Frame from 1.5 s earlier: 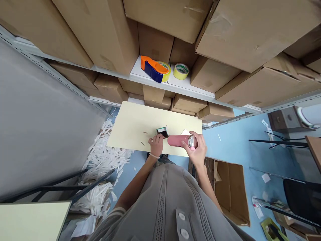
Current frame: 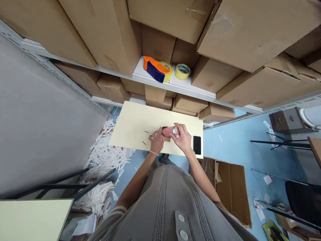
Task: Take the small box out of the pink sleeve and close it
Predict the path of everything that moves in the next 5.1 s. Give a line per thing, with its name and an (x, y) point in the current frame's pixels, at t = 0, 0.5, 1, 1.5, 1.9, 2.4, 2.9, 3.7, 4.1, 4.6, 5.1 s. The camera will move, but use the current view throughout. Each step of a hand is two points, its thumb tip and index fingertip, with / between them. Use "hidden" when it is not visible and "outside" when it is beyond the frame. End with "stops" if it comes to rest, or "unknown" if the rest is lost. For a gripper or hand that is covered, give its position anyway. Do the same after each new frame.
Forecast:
left hand: (162, 138)/(163, 139) (163, 139)/(165, 135) (161, 138)/(163, 137) (159, 138)/(161, 139) (159, 138)/(162, 139) (162, 139)/(164, 136) (162, 140)/(166, 136) (164, 137)/(168, 134) (164, 138)/(169, 136) (168, 138)/(171, 138) (166, 136)/(167, 133)
right hand: (172, 133)/(174, 124) (164, 135)/(168, 127) (168, 138)/(165, 129) (170, 134)/(166, 128) (169, 135)/(166, 128) (171, 135)/(167, 128) (170, 138)/(168, 137) (169, 132)/(168, 130) (170, 136)/(169, 135) (172, 136)/(170, 135) (174, 128)/(171, 123)

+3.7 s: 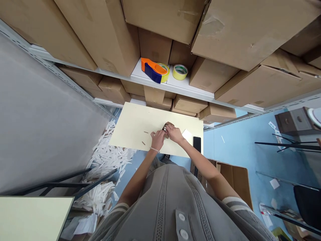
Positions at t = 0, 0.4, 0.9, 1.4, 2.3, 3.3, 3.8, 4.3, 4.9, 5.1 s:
left hand: (162, 137)/(167, 135) (162, 138)/(167, 136) (166, 138)/(170, 139) (164, 136)/(166, 133) (169, 135)/(169, 130) unknown
right hand: (167, 132)/(166, 131) (168, 136)/(167, 135) (170, 136)/(168, 136) (171, 128)/(169, 124) (175, 128)/(174, 125) (160, 136)/(165, 126) (160, 140)/(164, 125) (168, 140)/(169, 139) stops

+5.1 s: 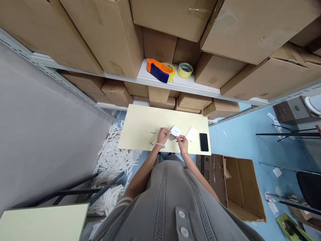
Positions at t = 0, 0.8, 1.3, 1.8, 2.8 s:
small green and white carton: (175, 133) (160, 123) (139, 111) stops
left hand: (170, 132)/(170, 131) (154, 123)/(155, 119) (132, 112)/(131, 109) (127, 136)/(123, 133) outside
right hand: (177, 136)/(179, 138) (160, 125)/(160, 122) (139, 110)/(140, 109) (151, 125)/(153, 121) (149, 209)/(140, 196)

